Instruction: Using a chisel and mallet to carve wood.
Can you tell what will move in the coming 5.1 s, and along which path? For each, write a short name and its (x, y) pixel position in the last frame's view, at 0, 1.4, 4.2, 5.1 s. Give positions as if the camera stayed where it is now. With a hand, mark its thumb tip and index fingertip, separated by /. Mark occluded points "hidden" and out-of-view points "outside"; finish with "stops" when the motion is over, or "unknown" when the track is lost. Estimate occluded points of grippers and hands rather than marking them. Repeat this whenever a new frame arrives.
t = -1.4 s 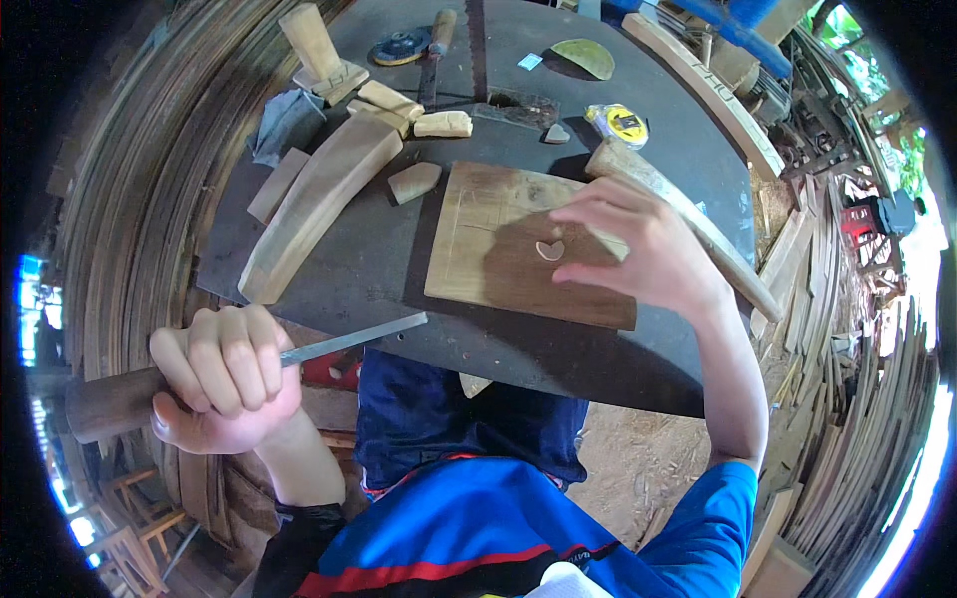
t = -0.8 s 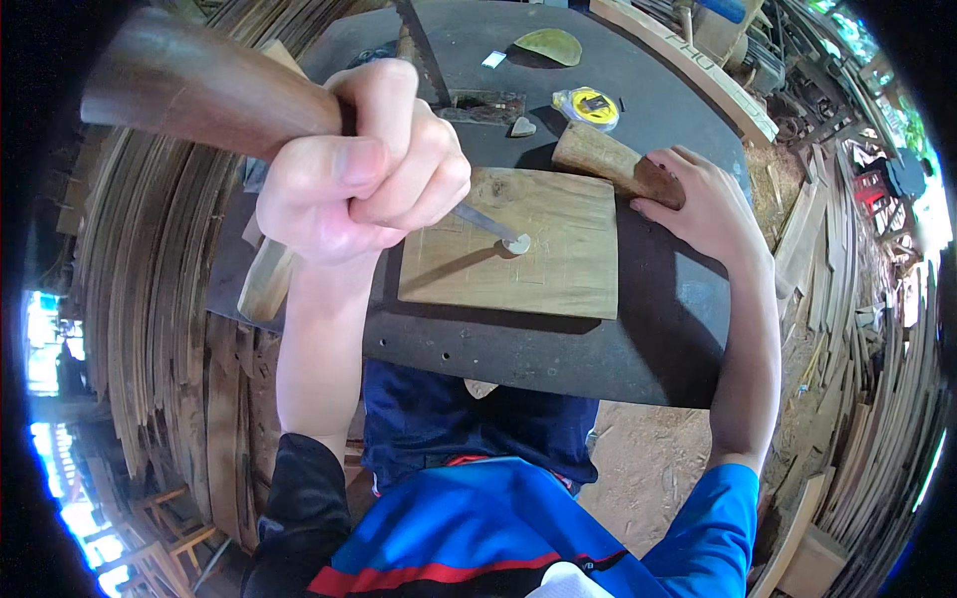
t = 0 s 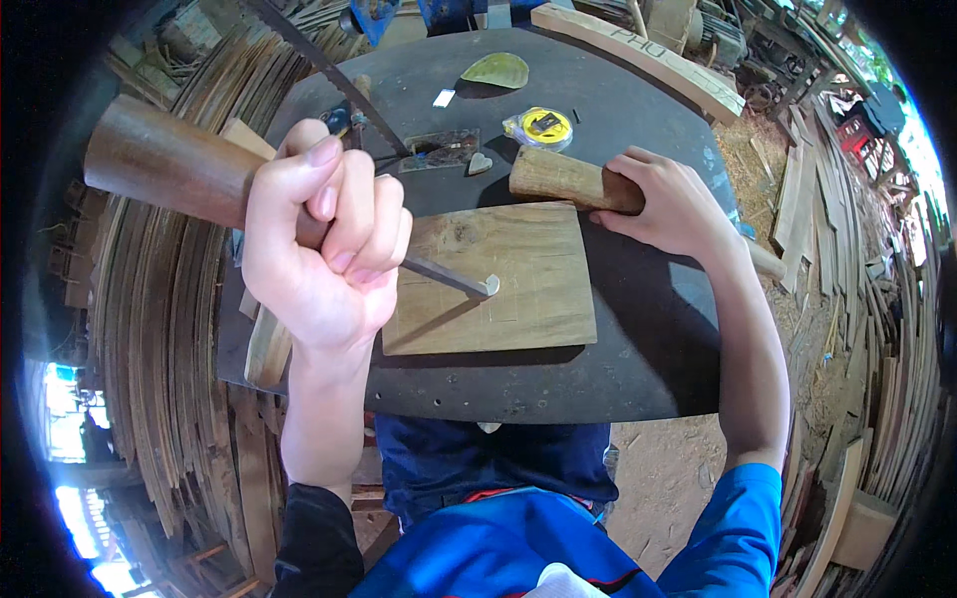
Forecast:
wooden-handled chisel: (232, 187) (226, 205) (240, 177) (485, 270)
wooden club mallet: (621, 191) (619, 192) (816, 41) (651, 208)
left hand: (310, 138)/(307, 206) (301, 137)/(310, 215) (320, 115)/(332, 183) (503, 292)/(487, 258)
right hand: (605, 216)/(616, 178) (604, 213)/(619, 178) (794, 87)/(767, 4) (636, 220)/(665, 188)

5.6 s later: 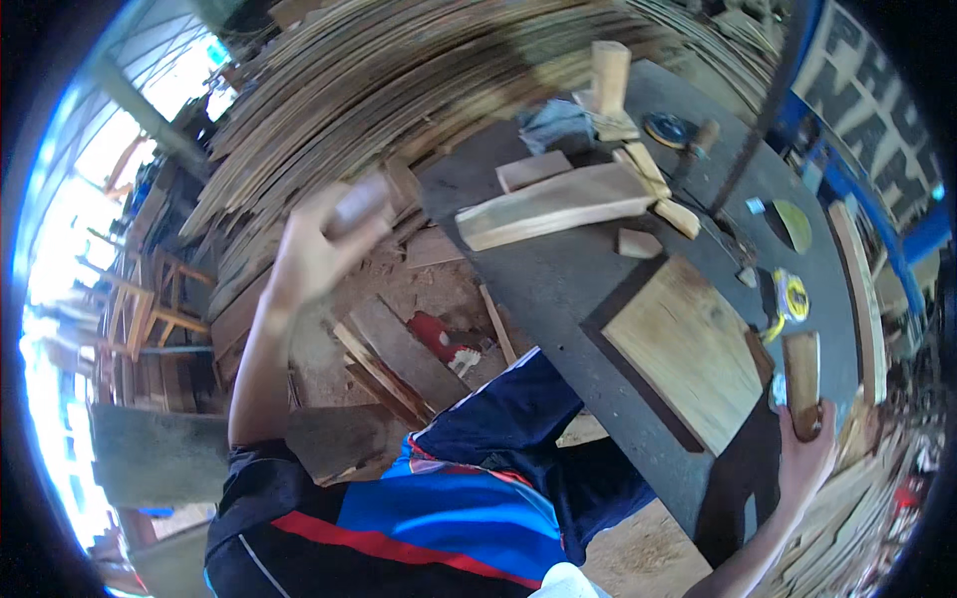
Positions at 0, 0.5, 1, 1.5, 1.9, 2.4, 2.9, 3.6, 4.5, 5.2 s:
wooden-handled chisel: (356, 209) (309, 201) (539, 120) (638, 125) (694, 169) (722, 162) (789, 257) (803, 269) (788, 276) (587, 169)
wooden club mallet: (806, 411) (795, 405) (798, 409) (797, 414) (797, 414) (854, 404) (905, 411) hidden hidden (854, 388)
left hand: (382, 234)/(379, 189) (336, 197)/(340, 214) (538, 117)/(571, 164) (658, 113)/(657, 173) (724, 131)/(706, 176) (758, 209)/(735, 221) (800, 313)/(775, 309) (801, 326)/(782, 320) (794, 332)/(770, 323) (636, 221)/(611, 232)
right hand: (790, 409)/(820, 400) (779, 404)/(810, 391) (781, 409)/(810, 401) (779, 409)/(808, 401) (780, 409)/(809, 401) (850, 409)/(872, 395) unknown

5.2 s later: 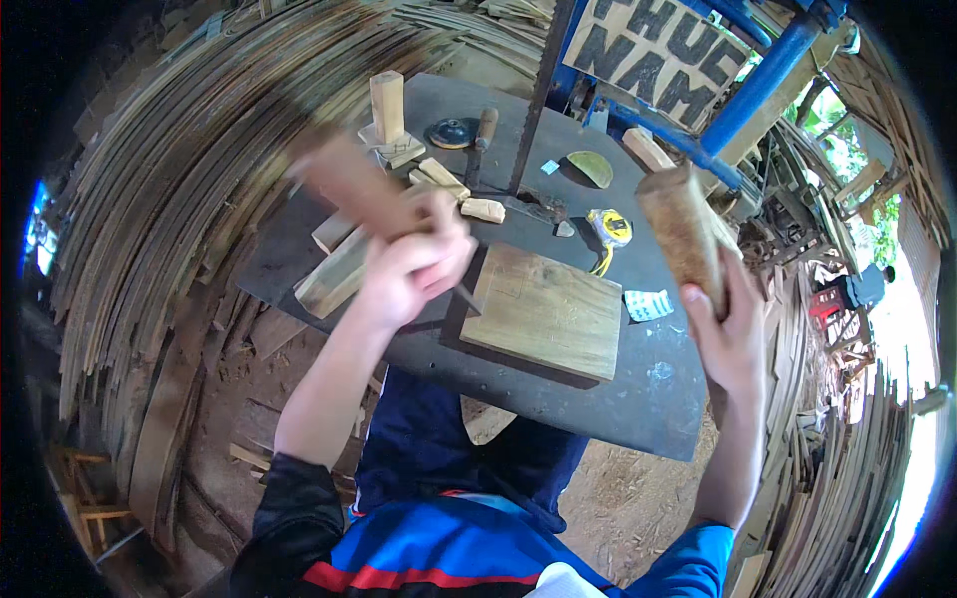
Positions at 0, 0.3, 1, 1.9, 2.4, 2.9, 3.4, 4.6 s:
wooden-handled chisel: (389, 214) (290, 350) (358, 209) (425, 155) (422, 149) (436, 146) (449, 143) (424, 193)
wooden club mallet: (700, 272) (656, 284) (645, 304) (640, 307) stops
left hand: (445, 240)/(428, 257) (329, 358)/(333, 361) (389, 213)/(377, 246) (449, 165)/(430, 206) (447, 157)/(425, 198) unknown
right hand: (682, 285)/(708, 235) (642, 292)/(662, 259) (632, 311)/(653, 276) (625, 316)/(645, 280) unknown

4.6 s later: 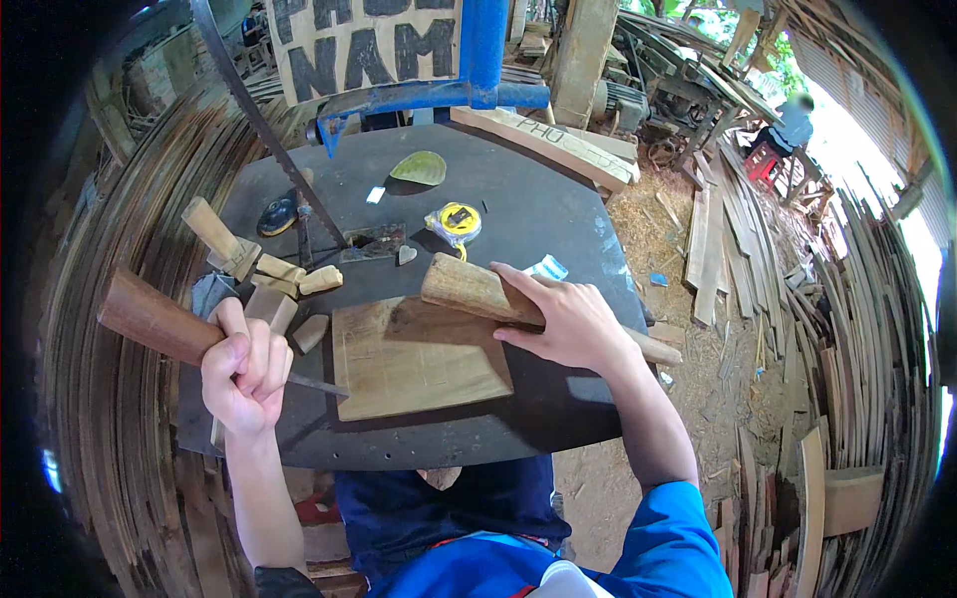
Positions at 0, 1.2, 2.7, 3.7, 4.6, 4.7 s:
wooden-handled chisel: (197, 342) (233, 318) (282, 290) (233, 373) (191, 479) (187, 473)
wooden club mallet: (516, 303) (187, 98) (199, 75) (477, 221) (539, 269) (538, 270)
left hand: (236, 336)/(233, 360) (275, 311)/(266, 336) (337, 296)/(315, 322) (285, 370)/(277, 395) (217, 487)/(231, 490) (215, 481)/(230, 486)
right hand: (503, 331)/(503, 264) (119, 217)/(263, 44) (189, 22)/outside (469, 252)/(488, 198) (525, 289)/(540, 248) (524, 289)/(539, 248)

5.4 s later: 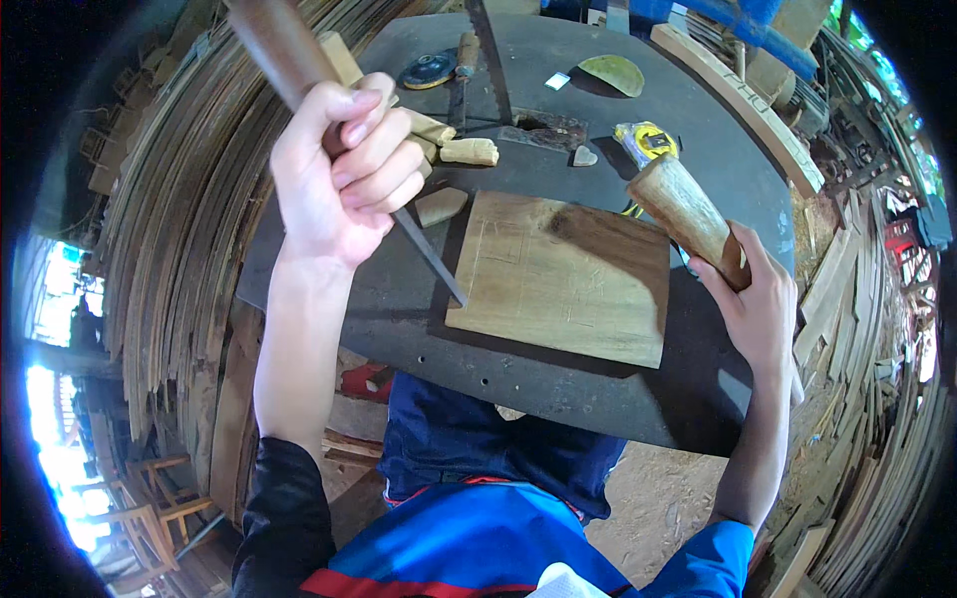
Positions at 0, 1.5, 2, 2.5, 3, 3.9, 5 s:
wooden-handled chisel: (309, 87) (252, 190) (272, 180) (386, 175) (421, 156) (275, 388) (288, 129)
wooden club mallet: (721, 251) (716, 252) (709, 254) hidden hidden (754, 200) (705, 228)
left hand: (363, 89)/(339, 143) (310, 183)/(305, 235) (355, 182)/(335, 230) (475, 197)/(424, 239) (514, 187)/(446, 228) (356, 409)/(336, 394) (365, 119)/(334, 191)
right hand: (700, 262)/(732, 229) (692, 267)/(725, 234) (711, 290)/(722, 212) unknown

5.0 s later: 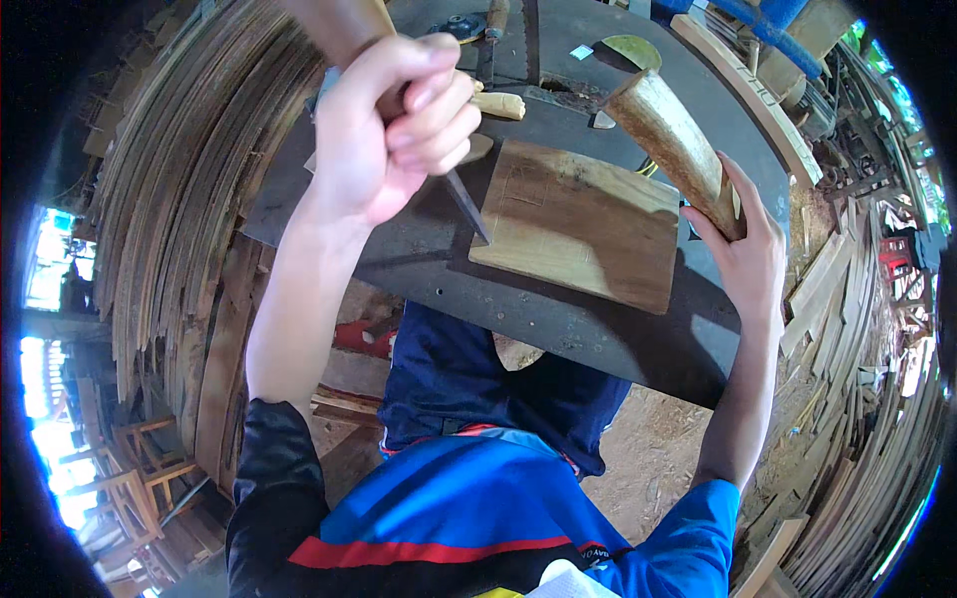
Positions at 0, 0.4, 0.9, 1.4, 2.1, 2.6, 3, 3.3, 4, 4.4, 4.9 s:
wooden-handled chisel: (362, 42) (371, 65) (429, 89) (496, 56) (503, 83) (517, 98) (294, 349) (248, 324) (251, 111) (433, 51) (415, 52)
wooden club mallet: (710, 191) (708, 192) (706, 184) hidden hidden (842, 43) (716, 180) (700, 185) (695, 206) stops
left hand: (437, 45)/(396, 103) (453, 71)/(418, 128) (520, 114)/(471, 150) (569, 98)/(523, 123) (567, 120)/(525, 146) (580, 138)/(535, 161) (373, 355)/(356, 345) (247, 318)/(294, 326) (259, 86)/(295, 138) outside/(460, 35) outside/(409, 57)

